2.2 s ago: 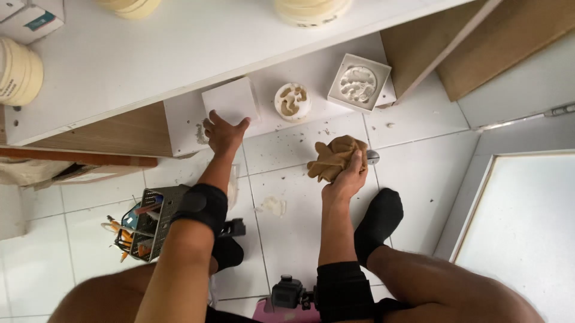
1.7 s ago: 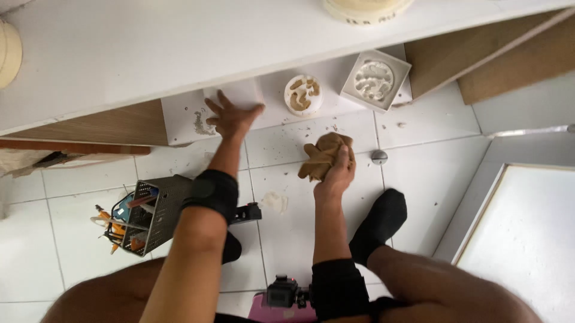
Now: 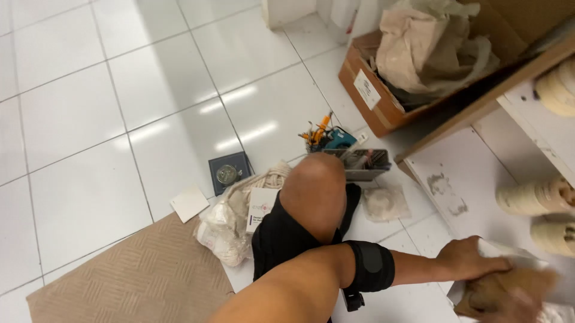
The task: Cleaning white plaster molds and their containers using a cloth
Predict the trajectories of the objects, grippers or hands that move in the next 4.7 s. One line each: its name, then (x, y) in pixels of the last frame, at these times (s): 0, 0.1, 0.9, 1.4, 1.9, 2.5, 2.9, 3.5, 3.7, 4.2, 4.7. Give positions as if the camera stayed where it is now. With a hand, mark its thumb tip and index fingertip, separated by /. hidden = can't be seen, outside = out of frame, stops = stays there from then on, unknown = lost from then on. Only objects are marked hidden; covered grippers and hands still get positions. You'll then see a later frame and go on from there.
brown cloth: hidden (516, 275) (489, 303) (514, 290) (545, 318) (508, 307) (519, 316) outside (549, 299) (519, 299) outside
closed white square box: (499, 260) (490, 262) (475, 282) (502, 276) (508, 295) (533, 277) (524, 289) (529, 298) (536, 269) (547, 258) (573, 295)
left hand: (504, 263)/(476, 246) (508, 274)/(478, 251) (520, 293)/(477, 264) (541, 275)/(512, 246) (541, 299)/(503, 262) (555, 295)/(505, 262) (556, 310)/(505, 271) (546, 301)/(528, 266) (545, 267)/(522, 242) (541, 236)/(521, 210) (536, 237)/(527, 232)

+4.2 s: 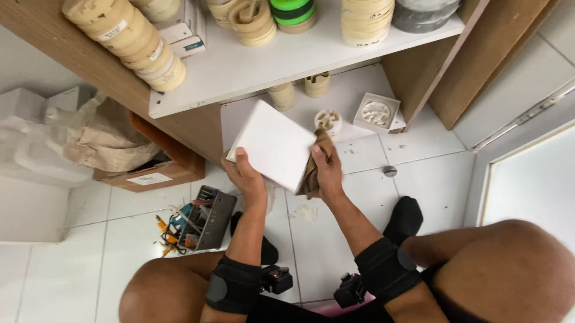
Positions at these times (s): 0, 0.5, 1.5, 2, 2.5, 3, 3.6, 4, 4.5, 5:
brown cloth: (316, 163) (340, 169) (314, 154) (339, 144) (331, 140) (328, 144) (353, 150) (342, 170) (334, 157) (312, 153)
closed white square box: (272, 146) (307, 138) (297, 173) (311, 167) (302, 159) (289, 151) (297, 150) (300, 161) (303, 138) (275, 156)
left hand: (248, 149)/(241, 144) (254, 148)/(269, 139) (292, 160)/(285, 160) (300, 161)/(285, 153) (291, 155)/(272, 149) (273, 150)/(255, 145) (267, 145)/(264, 138) (275, 149)/(272, 141) (270, 147)/(268, 155) (250, 146)/(256, 146)
right hand: (313, 148)/(322, 141) (336, 142)/(333, 128) (312, 152)/(324, 132) (328, 143)/(332, 135) (323, 148)/(329, 138) (319, 152)/(325, 143) (366, 134)/(364, 127) (329, 154)/(327, 142) (317, 151)/(336, 136) (312, 162)/(313, 152)

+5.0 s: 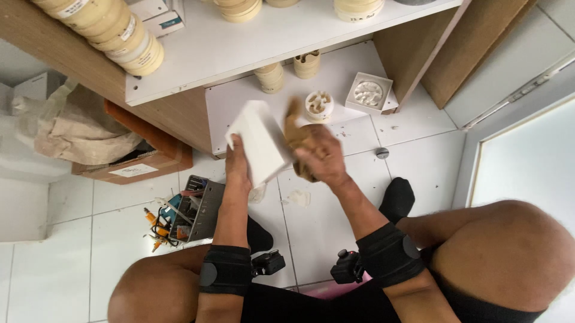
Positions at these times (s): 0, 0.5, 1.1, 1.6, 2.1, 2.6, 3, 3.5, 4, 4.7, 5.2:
brown cloth: (299, 139) (286, 134) (314, 134) (300, 135) (315, 137) (328, 127) (311, 126) (328, 145) (323, 168) (344, 123) (305, 140)
closed white square box: (261, 144) (261, 147) (282, 163) (268, 152) (283, 152) (302, 146) (292, 149) (300, 148) (275, 152) (298, 161) (281, 155)
left hand: (234, 134)/(241, 134) (244, 138)/(236, 145) (268, 143)/(267, 146) (256, 139)/(248, 143) (274, 146)/(246, 139) (298, 165)/(288, 137) (294, 168)/(282, 139) (292, 166)/(287, 138) (257, 153)/(251, 128) (294, 145)/(268, 136) (276, 142)/(253, 136)
right hand: (300, 149)/(300, 138) (288, 150)/(292, 137) (320, 126)/(328, 116) (292, 145)/(302, 137) (309, 133)/(318, 126) (316, 128)/(325, 125) (303, 141)/(305, 132) (320, 130)/(324, 129) (306, 153)/(310, 132) (351, 110)/(355, 101) (304, 143)/(305, 138)

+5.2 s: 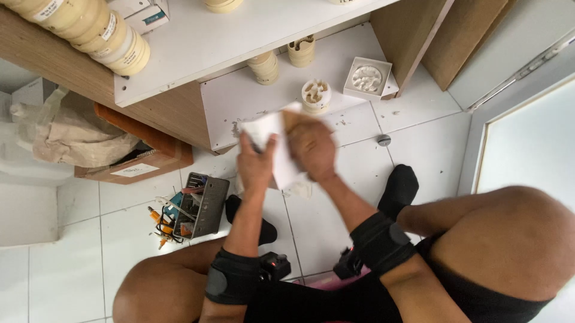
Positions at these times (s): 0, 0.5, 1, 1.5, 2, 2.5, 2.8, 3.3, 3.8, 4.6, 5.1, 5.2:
brown cloth: (298, 133) (317, 163) (300, 151) (265, 147) (285, 138) (312, 137) (271, 143) (327, 140) (286, 132) (326, 119) (323, 112) (316, 113)
closed white square box: (274, 148) (274, 133) (271, 141) (250, 138) (257, 143) (284, 155) (246, 138) (277, 147) (262, 145) (306, 154) (297, 164) (289, 158)
left hand: (268, 135)/(245, 130) (248, 126)/(246, 122) (248, 138)/(278, 131) (237, 132)/(263, 123) (252, 138)/(268, 127) (272, 152)/(287, 129) (233, 141)/(250, 123) (255, 145)/(278, 130) (250, 137)/(270, 128) (286, 143)/(292, 143) (284, 140)/(278, 143) (274, 137)/(267, 139)
right hand: (297, 135)/(299, 131) (321, 120)/(310, 120) (284, 140)/(287, 130) (261, 167)/(265, 150) (280, 147)/(284, 138) (307, 122)/(308, 120) (265, 164)/(270, 139) (340, 111)/(339, 111) (278, 149)/(289, 124) (322, 116)/(323, 106) (318, 118)/(329, 104) (309, 126)/(321, 113)

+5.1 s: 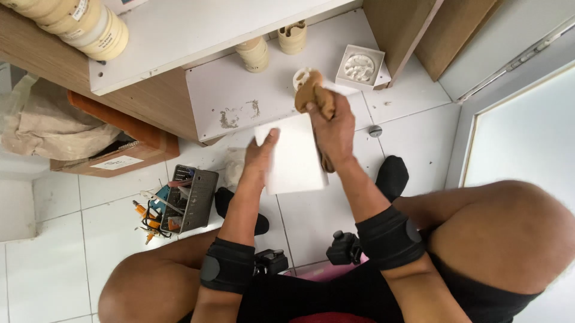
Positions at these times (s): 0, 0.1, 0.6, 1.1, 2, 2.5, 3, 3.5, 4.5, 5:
brown cloth: (315, 99) (308, 100) (297, 130) (260, 157) (287, 137) (282, 126) (323, 131) (301, 162) (305, 107) (287, 165)
closed white square box: (291, 154) (282, 148) (237, 133) (239, 128) (241, 120) (257, 120) (273, 132) (265, 116) (280, 123) (225, 118)
left hand: (276, 130)/(271, 133) (266, 127)/(259, 129) (207, 129)/(221, 121) (211, 137)/(228, 129) (211, 127)/(220, 121) (246, 121)/(223, 126) (252, 124)/(233, 121) (243, 128)/(230, 138) (270, 128)/(257, 125) (202, 132)/(213, 123)
right hand: (310, 105)/(321, 90) (301, 114)/(313, 100) (299, 120)/(304, 106) (257, 165)/(263, 147) (287, 132)/(292, 121) (285, 136)/(280, 125) (319, 109)/(321, 97) (293, 123)/(292, 116) (297, 122)/(307, 104) (279, 155)/(278, 141)

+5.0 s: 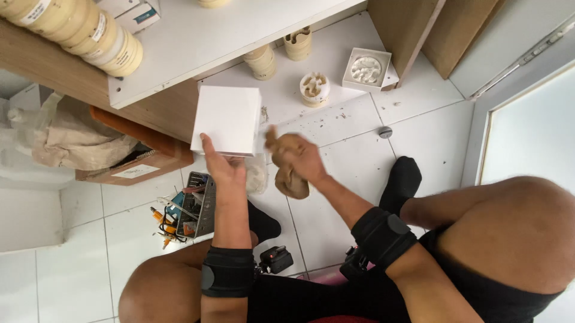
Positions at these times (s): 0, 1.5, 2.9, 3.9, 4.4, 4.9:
brown cloth: (287, 166) (330, 143) (263, 137) (296, 122) (259, 153) (304, 124)
closed white square box: (226, 121) (338, 64) (238, 109) (259, 129) (242, 116) (251, 114)
left hand: (204, 135)/(215, 127) (327, 158)/(325, 142) (244, 123)/(230, 119) (246, 132)/(255, 123) (228, 125)/(238, 115) (237, 124)/(248, 111)
right hand: (280, 156)/(278, 143) (346, 99)/(347, 87) (265, 149)/(265, 133) (296, 116)/(299, 109) (267, 150)/(272, 137) (302, 113)/(309, 105)

